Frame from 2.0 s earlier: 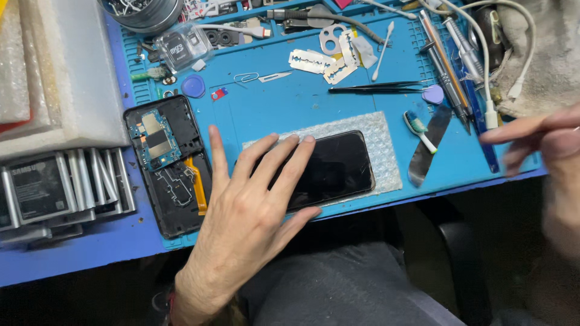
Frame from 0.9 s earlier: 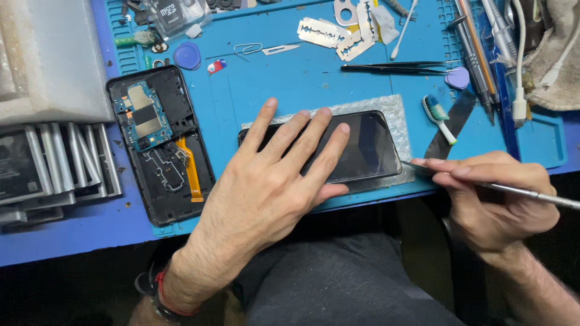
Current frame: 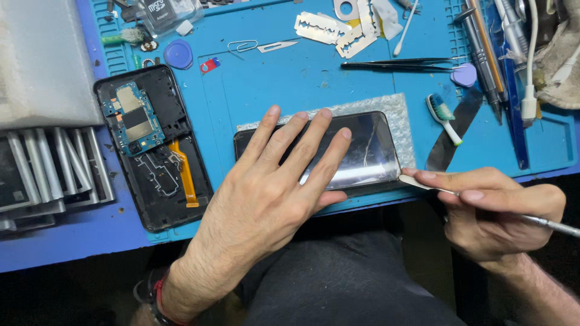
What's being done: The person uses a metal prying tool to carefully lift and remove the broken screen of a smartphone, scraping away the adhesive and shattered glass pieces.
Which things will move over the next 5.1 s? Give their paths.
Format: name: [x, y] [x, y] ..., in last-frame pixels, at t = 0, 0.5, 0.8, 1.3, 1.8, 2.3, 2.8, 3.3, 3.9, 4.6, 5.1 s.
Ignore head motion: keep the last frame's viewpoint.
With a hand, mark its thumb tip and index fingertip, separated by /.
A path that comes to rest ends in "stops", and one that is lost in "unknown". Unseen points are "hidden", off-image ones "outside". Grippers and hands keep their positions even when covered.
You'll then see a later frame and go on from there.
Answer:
metal prying tool: [507, 212] [502, 216] [500, 219] [498, 223] [504, 218] [498, 220] [494, 229] [485, 234] [477, 244] [479, 238] [479, 236]
right hand: [440, 185]/[449, 212] [439, 204]/[455, 202] [471, 224]/[462, 198] [464, 228]/[462, 199] [447, 188]/[431, 182] [458, 207]/[419, 186] [455, 216]/[412, 190] [423, 212]/[445, 216] [419, 210]/[442, 217] [421, 212]/[450, 218] [422, 208]/[452, 216]

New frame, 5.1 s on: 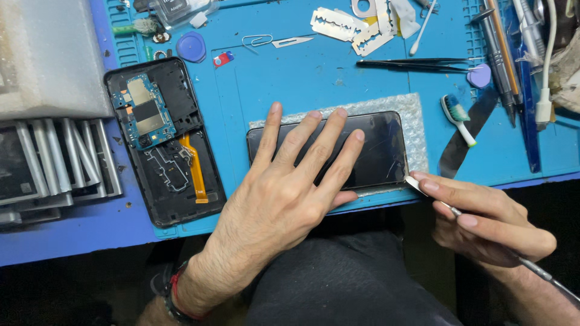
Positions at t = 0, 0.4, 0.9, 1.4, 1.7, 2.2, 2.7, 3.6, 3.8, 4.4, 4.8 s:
metal prying tool: [491, 239] [491, 238] [490, 240] [488, 240] [485, 242] [489, 240] [486, 242] [478, 247] [473, 250] [466, 250] [471, 249]
right hand: [432, 210]/[464, 219] [429, 210]/[468, 219] [429, 207]/[461, 217] [432, 218]/[461, 219] [432, 220]/[453, 221] [437, 211]/[470, 224] [435, 223]/[458, 223] [430, 220]/[447, 222] [426, 223]/[445, 223] [425, 217]/[440, 223] [427, 224]/[440, 223]

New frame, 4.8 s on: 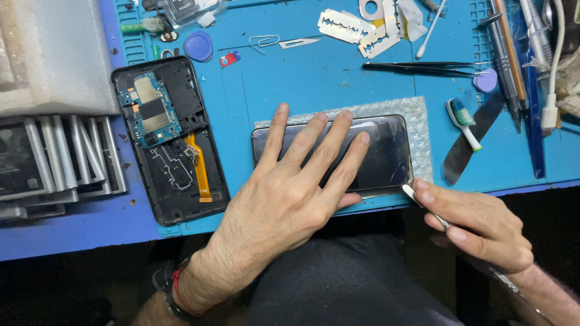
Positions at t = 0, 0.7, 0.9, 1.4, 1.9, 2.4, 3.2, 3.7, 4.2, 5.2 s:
metal prying tool: [474, 254] [486, 248] [486, 247] [483, 247] [468, 258] [473, 257] [466, 257] [461, 252] [469, 249] [485, 239]
right hand: [430, 227]/[444, 226] [439, 223]/[455, 227] [438, 224]/[452, 224] [437, 224]/[454, 225] [422, 221]/[441, 227] [428, 226]/[445, 228] [423, 218]/[443, 226] [414, 215]/[438, 222] [427, 213]/[444, 217] [432, 189]/[444, 201]

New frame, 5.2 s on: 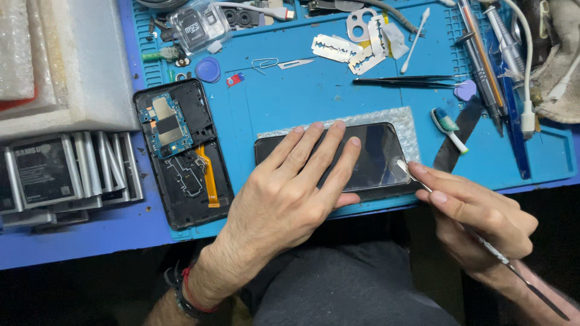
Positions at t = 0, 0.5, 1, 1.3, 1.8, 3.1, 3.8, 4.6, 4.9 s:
metal prying tool: [471, 234] [476, 226] [473, 224] [475, 218] [472, 214] [452, 226] [453, 224] [451, 224] [457, 224]
right hand: [422, 190]/[431, 200] [423, 185]/[427, 189] [422, 179]/[421, 189] [412, 186]/[423, 181] [421, 177]/[433, 193] [415, 195]/[417, 189] stops

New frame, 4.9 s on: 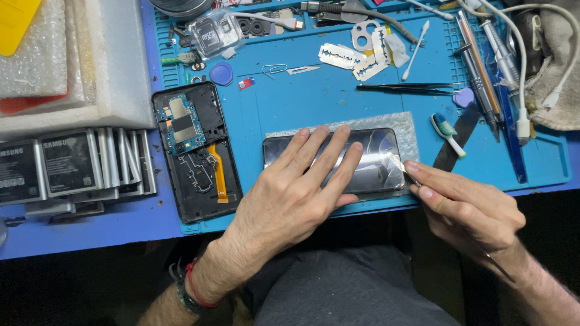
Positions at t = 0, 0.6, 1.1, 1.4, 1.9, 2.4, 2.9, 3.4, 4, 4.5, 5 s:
metal prying tool: [454, 222] [455, 229] [451, 240] [438, 245] [432, 231] [456, 215] [449, 201] [450, 195] [448, 195] [448, 200] [446, 206]
right hand: [413, 191]/[418, 191] [413, 196]/[416, 198] [408, 211]/[414, 207] [409, 223]/[405, 215] [398, 202]/[403, 204] [410, 188]/[421, 187] [417, 173]/[419, 175] [426, 178]/[434, 174] [424, 184]/[441, 196] [425, 191]/[439, 201] [420, 199]/[436, 210]

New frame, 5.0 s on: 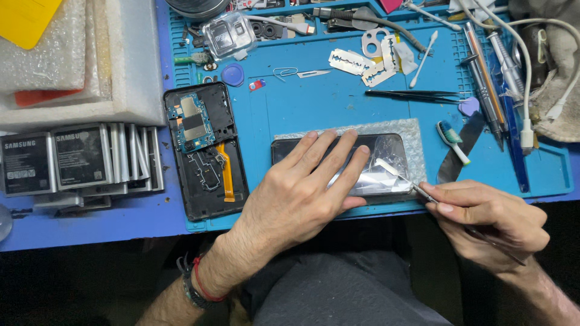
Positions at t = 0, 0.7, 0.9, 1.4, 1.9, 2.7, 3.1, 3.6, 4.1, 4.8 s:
metal prying tool: [450, 212] [438, 225] [436, 231] [428, 235] [435, 219] [445, 210] [445, 200] [453, 194] [434, 207] [439, 204]
left hand: [369, 199]/[363, 151] [371, 202]/[357, 149] [371, 202]/[354, 151] [370, 201]/[357, 152] [370, 201]/[357, 157] [368, 200]/[357, 152] [368, 202]/[359, 153] [368, 204]/[358, 158] [369, 202]/[355, 157] [337, 202]/[321, 146]
right hand: [425, 205]/[441, 216] [412, 222]/[428, 225] [410, 223]/[425, 229] [402, 229]/[419, 235] [413, 214]/[421, 218] [420, 206]/[439, 216] [417, 188]/[432, 198] [418, 177]/[436, 191] [407, 195]/[423, 204] [434, 192]/[444, 204]

